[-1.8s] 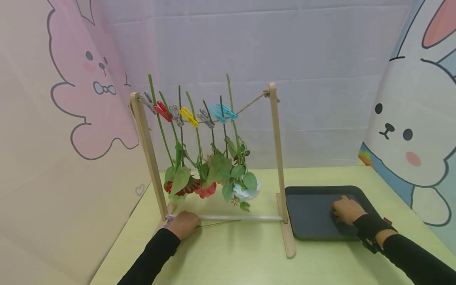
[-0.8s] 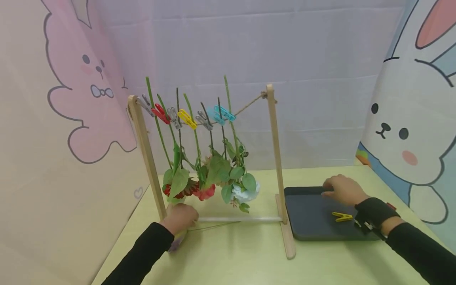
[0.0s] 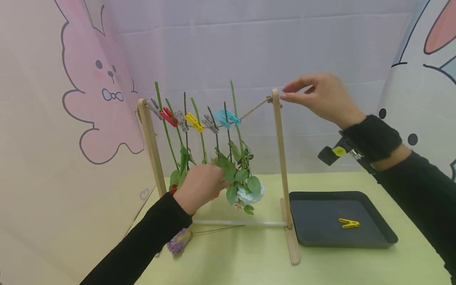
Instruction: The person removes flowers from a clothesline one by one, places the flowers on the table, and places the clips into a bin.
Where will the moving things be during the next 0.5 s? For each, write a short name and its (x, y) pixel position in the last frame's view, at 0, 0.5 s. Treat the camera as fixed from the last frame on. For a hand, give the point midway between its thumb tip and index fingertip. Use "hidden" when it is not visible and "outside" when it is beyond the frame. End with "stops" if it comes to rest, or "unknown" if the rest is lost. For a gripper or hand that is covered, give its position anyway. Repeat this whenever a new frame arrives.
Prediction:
left hand: (221, 187) (240, 156)
right hand: (283, 97) (234, 82)

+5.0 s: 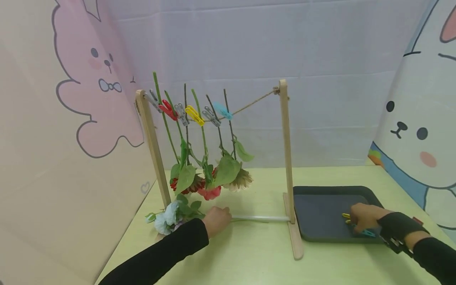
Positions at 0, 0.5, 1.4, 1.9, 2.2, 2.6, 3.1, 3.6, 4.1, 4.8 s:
pale blue flower with leaves: (172, 215) (175, 218) (175, 227) (174, 231) (165, 237) (164, 237) (191, 250) stops
blue clothespin: (365, 225) (370, 236) (371, 238) (369, 238) (368, 238) (364, 237) (364, 237) (364, 237) (364, 237) hidden
left hand: (223, 220) (224, 223) (230, 223) (228, 228) (228, 228) (228, 227) (227, 218) (226, 137) (236, 132) (234, 140)

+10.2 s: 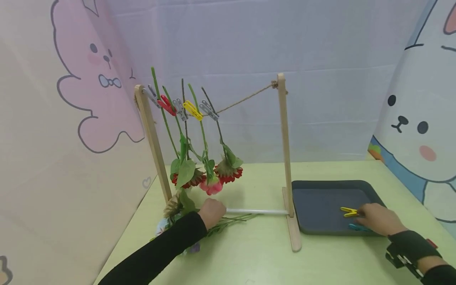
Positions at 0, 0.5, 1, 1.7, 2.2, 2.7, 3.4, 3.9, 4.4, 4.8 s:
red flower with brown stem: (229, 169) (229, 169) (229, 169) (230, 169) (231, 172) (234, 178) (218, 197) (176, 195) (161, 208) (166, 210)
gray clothespin: (209, 110) (209, 110) (209, 110) (210, 112) (208, 107) (208, 89) (301, 62) (343, 157) (340, 201) (331, 209)
left hand: (215, 215) (222, 200) (222, 148) (220, 136) (221, 137) (224, 147) (224, 167) (215, 190) (210, 206) (211, 213)
right hand: (353, 219) (308, 183) (237, 106) (200, 108) (199, 100) (201, 74) (302, 56) (340, 152) (333, 205) (326, 214)

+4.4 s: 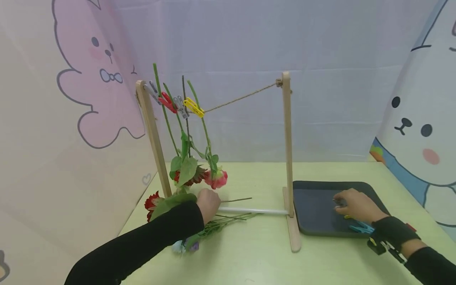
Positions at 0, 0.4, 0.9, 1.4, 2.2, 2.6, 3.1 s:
red flower with brown stem: (160, 206) (166, 208) (174, 211) (174, 211) (171, 214) stops
gray clothespin: (341, 203) (331, 210) (327, 217) (327, 219) (332, 221) stops
left hand: (209, 204) (211, 212) (217, 216) (217, 216) (212, 207) (207, 178) unknown
right hand: (333, 206) (326, 215) (324, 221) (323, 223) (331, 155) (314, 74) unknown

